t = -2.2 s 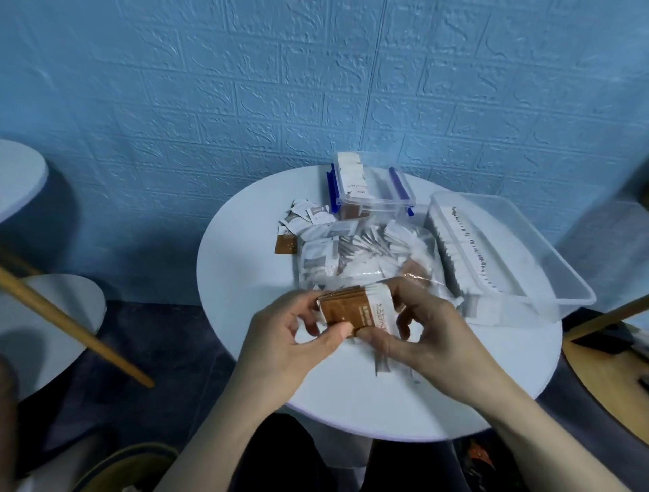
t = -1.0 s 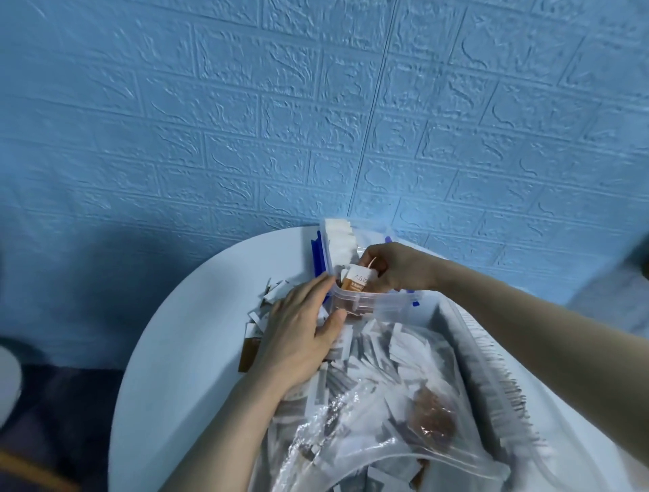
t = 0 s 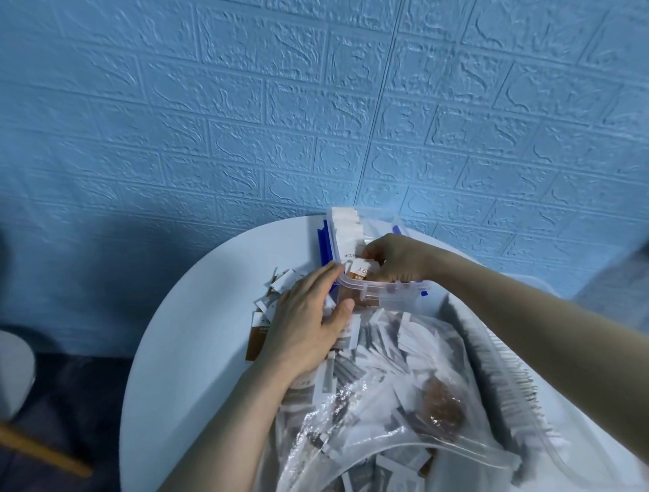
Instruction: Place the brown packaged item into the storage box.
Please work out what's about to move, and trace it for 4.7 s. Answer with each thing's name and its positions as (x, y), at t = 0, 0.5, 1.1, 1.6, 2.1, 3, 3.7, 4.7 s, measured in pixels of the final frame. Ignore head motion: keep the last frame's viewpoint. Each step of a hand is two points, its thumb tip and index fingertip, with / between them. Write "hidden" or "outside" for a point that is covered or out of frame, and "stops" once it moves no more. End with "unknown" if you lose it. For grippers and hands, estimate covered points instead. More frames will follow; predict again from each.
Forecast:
right hand: (363, 276)/(359, 272) (351, 277)/(361, 257) (371, 277)/(372, 258) (352, 264)/(354, 252) (363, 273)/(370, 265) (366, 276)/(370, 275) (361, 277)/(365, 232) (395, 277)/(391, 247)

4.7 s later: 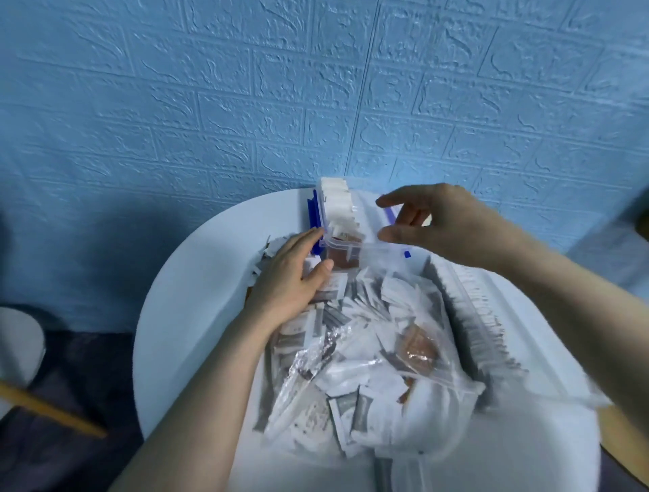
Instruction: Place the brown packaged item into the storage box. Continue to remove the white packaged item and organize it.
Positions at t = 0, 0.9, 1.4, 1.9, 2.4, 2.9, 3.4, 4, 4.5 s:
stack of white sachets: (402, 475) (399, 486) outside (345, 490) (339, 473) outside outside outside outside
left hand: (331, 258)/(324, 222) outside/(359, 473) (371, 481)/outside (321, 475)/outside (317, 464)/(313, 477) (326, 477)/(322, 486) outside outside outside
right hand: (375, 233)/(374, 208) outside/(418, 467) outside/(393, 489) (404, 438)/(397, 409) (387, 432)/(394, 403) outside (365, 442)/(351, 388) (376, 426)/(373, 389) outside

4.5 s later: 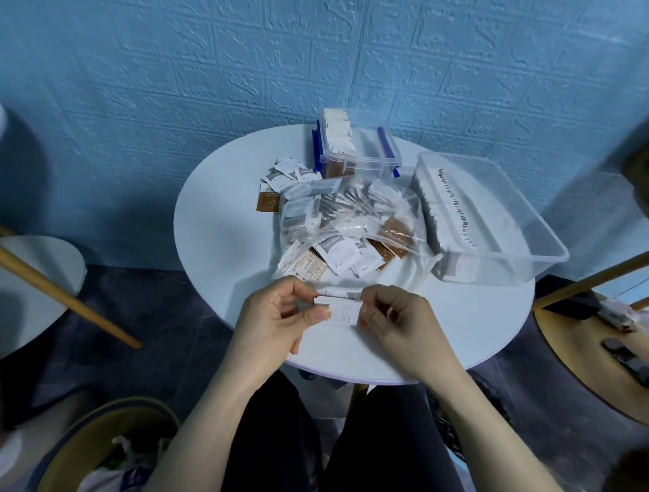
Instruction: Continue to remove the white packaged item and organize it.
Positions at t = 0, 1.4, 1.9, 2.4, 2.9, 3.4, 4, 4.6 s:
left hand: (327, 310)/(316, 307) (327, 309)/(330, 294) (329, 312)/(328, 272) (334, 319)/(329, 294) (340, 322)/(331, 291) (339, 320)/(332, 295) (332, 325)/(331, 285) (337, 326)/(335, 297)
right hand: (361, 310)/(364, 324) (349, 288)/(355, 291) (336, 272)/(357, 248) (370, 267)/(377, 271) (362, 261)/(371, 260) (360, 264)/(380, 271) (344, 297)/(344, 293) (344, 263)/(353, 241)

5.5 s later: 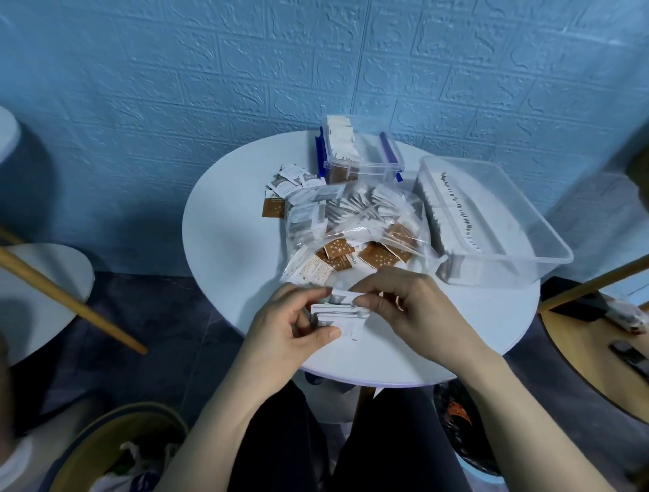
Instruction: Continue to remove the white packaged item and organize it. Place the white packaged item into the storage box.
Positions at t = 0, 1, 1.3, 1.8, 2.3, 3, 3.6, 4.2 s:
stack of white sachets: (340, 318) (374, 318) (373, 321) (380, 314) (387, 316) (529, 215) (496, 219) (485, 238)
left hand: (338, 329)/(334, 286) (362, 339)/(365, 305) (362, 339)/(364, 307) (373, 325)/(360, 271) (380, 331)/(372, 310) (470, 265)/(476, 258) (485, 275)/(464, 255) (471, 277)/(472, 262)
right hand: (356, 296)/(350, 294) (371, 340)/(380, 314) (366, 339)/(373, 310) (368, 329)/(378, 302) (383, 331)/(376, 302) (515, 228)/(523, 214) (483, 228)/(493, 219) (477, 248)/(479, 240)

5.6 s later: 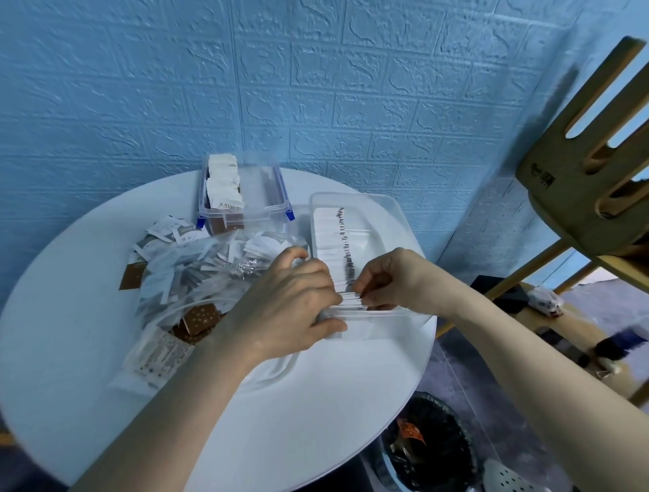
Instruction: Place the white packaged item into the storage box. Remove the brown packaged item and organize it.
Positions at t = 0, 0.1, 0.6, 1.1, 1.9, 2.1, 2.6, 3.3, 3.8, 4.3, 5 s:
stack of white sachets: (348, 300) (348, 300) (349, 303) (352, 303) (351, 298) (352, 314) stops
brown and white sachet: (253, 324) (253, 324) (253, 324) (253, 324) (253, 324) (253, 324) (253, 324) (250, 323) (207, 373) (208, 370) (199, 328)
clear plastic bag of sachets: (216, 284) (216, 284) (216, 284) (216, 284) (216, 284) (216, 284) (216, 284) (216, 284) (216, 284) (216, 284) (230, 277)
left hand: (347, 324)/(337, 302) (344, 327)/(342, 296) (337, 321)/(336, 306) (352, 320)/(342, 309) (361, 322)/(342, 301) (355, 321)/(348, 293) (187, 377)/(198, 362) (180, 394)/(192, 372) (178, 393)/(185, 383) (202, 378)/(190, 352) (194, 339)/(186, 330)
right hand: (367, 305)/(358, 298) (369, 302)/(360, 293) (376, 293)/(368, 288) (367, 309)/(359, 311) (372, 293)/(354, 282) (375, 289)/(358, 278) (281, 372)/(253, 364) (255, 353)/(264, 322) (203, 397)/(230, 369) (220, 372)/(207, 361) (235, 311)/(264, 281)

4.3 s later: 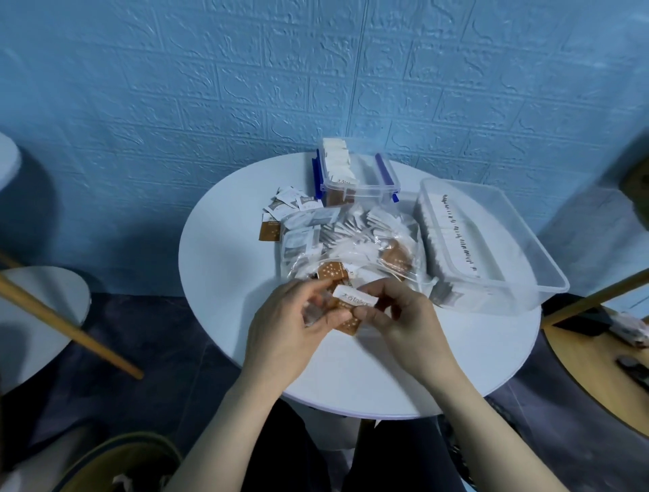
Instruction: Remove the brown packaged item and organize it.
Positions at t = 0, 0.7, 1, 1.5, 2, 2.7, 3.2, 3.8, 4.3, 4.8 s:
brown and white sachet: (351, 306) (333, 276) (312, 263) (303, 258) (297, 257) (303, 258) (293, 256) (294, 271) (324, 307) (319, 312)
brown and white sachet: hidden hidden hidden hidden hidden hidden hidden hidden (386, 314) (376, 336)
left hand: (349, 311)/(338, 290) (331, 283)/(322, 277) (310, 266)/(315, 246) (303, 261)/(308, 242) (298, 259)/(302, 244) (303, 261)/(304, 244) (294, 257)/(294, 240) (296, 265)/(291, 266) (330, 298)/(326, 316) (326, 300)/(322, 318)
right hand: (358, 311)/(357, 297) (358, 268)/(380, 249) (345, 295)/(344, 264) (298, 295)/(296, 261) (336, 319)/(326, 295) (302, 287)/(313, 272) (299, 298)/(291, 274) (377, 317)/(367, 307) (363, 327)/(388, 291) (366, 349)/(365, 318)

